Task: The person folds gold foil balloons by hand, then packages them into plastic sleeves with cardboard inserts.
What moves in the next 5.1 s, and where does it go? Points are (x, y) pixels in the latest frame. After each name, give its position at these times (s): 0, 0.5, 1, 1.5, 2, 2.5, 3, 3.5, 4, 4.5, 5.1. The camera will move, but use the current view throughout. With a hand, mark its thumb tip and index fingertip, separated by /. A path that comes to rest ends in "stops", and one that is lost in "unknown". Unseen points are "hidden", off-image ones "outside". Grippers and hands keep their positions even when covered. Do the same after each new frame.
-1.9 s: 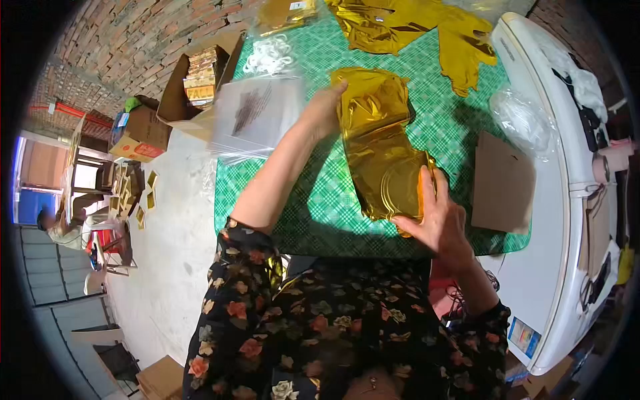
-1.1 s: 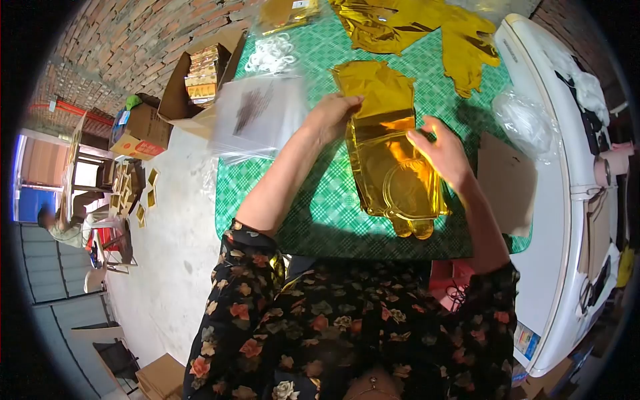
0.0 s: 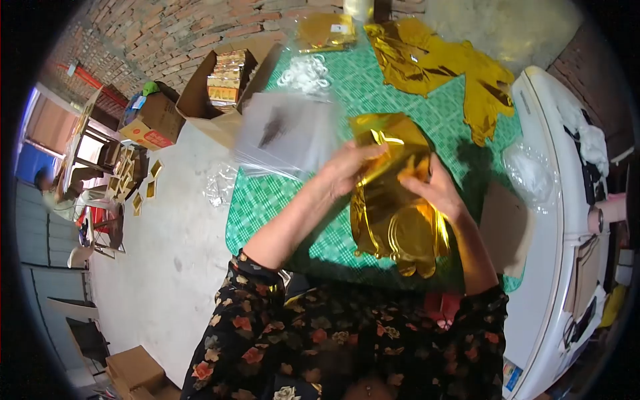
stack of gold foil balloons: (395, 185) (423, 103) (324, 5) (322, 27) (315, 1) (312, 19) (336, 38) (336, 41) (337, 41) (338, 41) (342, 50)
left hand: (386, 146)/(388, 139) (414, 87)/(418, 72) outside (321, 39)/(322, 28) outside (294, 2)/outside (327, 51)/(343, 43) (327, 62)/(338, 55) (328, 63)/(340, 57) (332, 62)/(338, 56) (334, 63)/(339, 47)
right hand: (405, 175)/(410, 157) (422, 195)/(414, 169) (381, 14)/(378, 11) (369, 26)/(365, 21) (313, 30)/(317, 31) (334, 1)/outside (364, 23)/(362, 24) (352, 14)/(369, 13) (370, 3)/outside (353, 20)/(359, 19) (356, 27)/(356, 22)

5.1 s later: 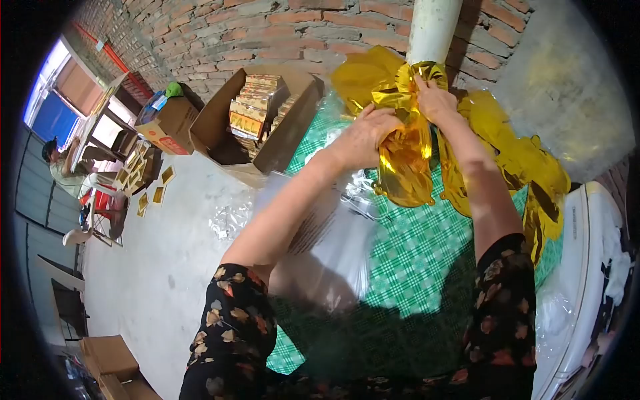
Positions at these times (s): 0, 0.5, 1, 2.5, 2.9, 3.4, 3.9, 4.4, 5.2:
stack of gold foil balloons: (396, 120) (389, 136) (390, 133) (406, 133) stops
gold foil balloon with triangular hole: (502, 150) (502, 150) (502, 150) (502, 150) (502, 150) (502, 150) (502, 150) (486, 149) (487, 145)
left hand: (387, 151)/(399, 130) (351, 153)/(345, 131) (353, 163)/(346, 157) (462, 185)/(461, 146) (472, 321)/(464, 319) (166, 215)/(167, 214) (177, 161)/(184, 169) (452, 206)/(459, 188) (478, 181)/(466, 171)
right hand: (421, 92)/(420, 83) (403, 112)/(409, 96) (376, 92)/(386, 89) (500, 209)/(497, 206) (529, 276)/(508, 291) (473, 289)/(472, 277) (475, 224)/(481, 208) (482, 208)/(487, 210) (495, 188)/(503, 183)

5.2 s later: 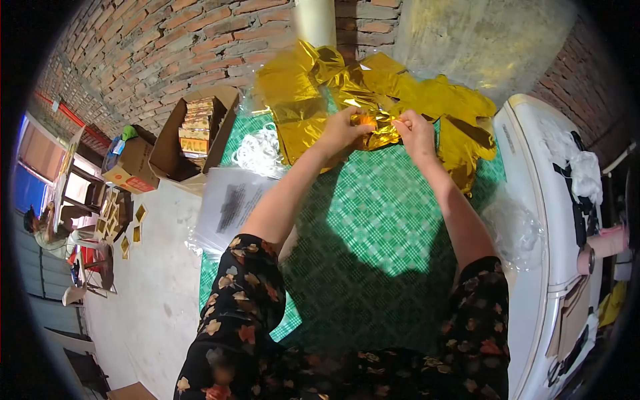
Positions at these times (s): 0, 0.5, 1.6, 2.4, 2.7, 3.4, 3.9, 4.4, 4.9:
gold foil balloon with triangular hole: (400, 100) (404, 101) hidden hidden (338, 113) (359, 306) (353, 267) (336, 266) (336, 266)
left hand: (373, 125)/(363, 121) (368, 92)/(365, 98) unknown
right hand: (392, 126)/(400, 120) (379, 146)/(383, 144) unknown

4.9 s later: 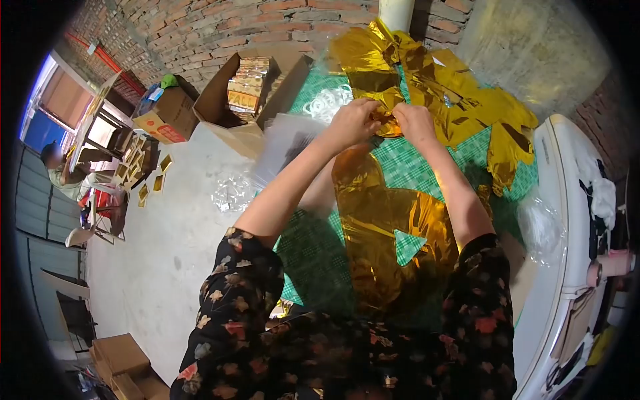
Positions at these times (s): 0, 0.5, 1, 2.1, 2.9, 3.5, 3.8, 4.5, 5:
gold foil balloon: (374, 100) (384, 104) (386, 102) (379, 67) (386, 56) (390, 6) (399, 5) (420, 225) (411, 257)
left hand: (378, 124)/(380, 104) (382, 104)/(380, 100) (382, 101)/(377, 103) (374, 88)/(375, 84) (378, 78)/(381, 69) outside outside (388, 328)/(409, 299) (344, 319)/(368, 315)
right hand: (395, 111)/(397, 112) (394, 131)/(397, 124) (390, 127)/(395, 126) (395, 99)/(400, 90) (395, 87)/(404, 74) (397, 85)/(398, 85) (402, 82)/(390, 89) (462, 144)/(454, 140) (488, 207)/(483, 201)

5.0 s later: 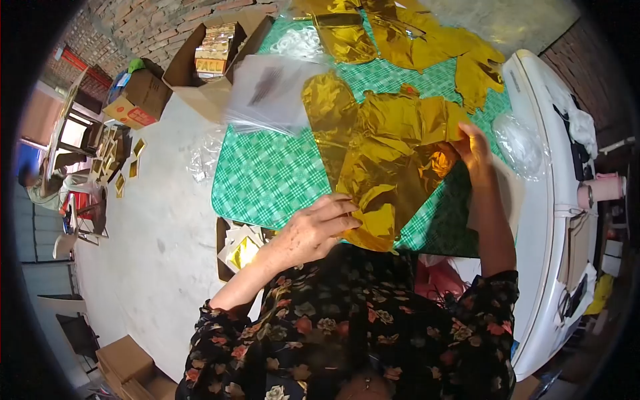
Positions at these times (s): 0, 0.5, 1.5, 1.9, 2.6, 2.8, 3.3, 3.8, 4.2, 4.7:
gold foil balloon: (392, 165) (376, 167) (375, 164) (374, 164) (374, 169) (370, 173) (373, 172) (370, 173) stops
left hand: (330, 234)/(356, 224) (337, 237)/(358, 226) (337, 239)/(360, 223) (338, 240)/(359, 223) (335, 237)/(356, 219) (327, 238)/(342, 216) (329, 245)/(337, 213) (331, 248)/(332, 227) (332, 244)/(328, 233) (330, 239)/(329, 230)
right hand: (462, 121)/(457, 117) (396, 114)/(397, 96) (366, 96)/(374, 92) (370, 94)/(376, 90) (388, 122)/(381, 103) (387, 118)/(381, 97) (391, 116)/(386, 95) (385, 118)/(393, 94) (385, 115)/(395, 90) (361, 256)/(359, 236)

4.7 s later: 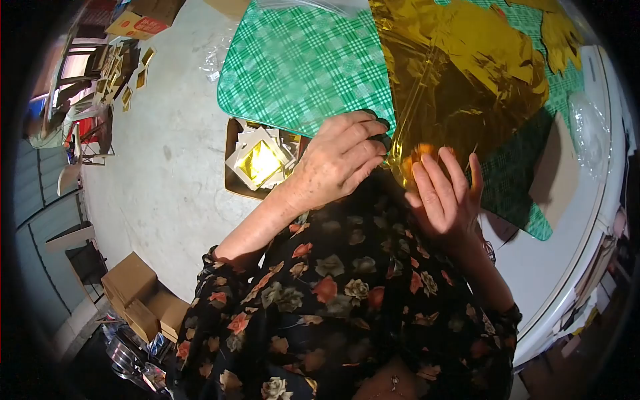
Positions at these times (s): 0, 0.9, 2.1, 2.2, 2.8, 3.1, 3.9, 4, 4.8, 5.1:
gold foil balloon: (450, 82) (451, 79) (452, 75) (452, 75) (453, 76) (455, 75) (479, 66) (480, 60) (473, 67) (468, 61)
left hand: (379, 161)/(382, 149) (381, 165)/(395, 146) (379, 169)/(394, 151) (380, 169)/(395, 151) (381, 169)/(398, 148) (381, 169)/(397, 149) (448, 131)/(469, 83) (479, 120)/(497, 72) (473, 121)/(483, 79) (478, 121)/(491, 81)
right hand: (415, 192)/(420, 166) (443, 170)/(443, 152) (413, 173)/(410, 159) (413, 173)/(409, 160) (409, 178)/(406, 163) (409, 177)/(407, 163) (412, 169)/(411, 156) (408, 172)/(410, 159) (460, 48)/(463, 23) (530, 50)/(546, 46)

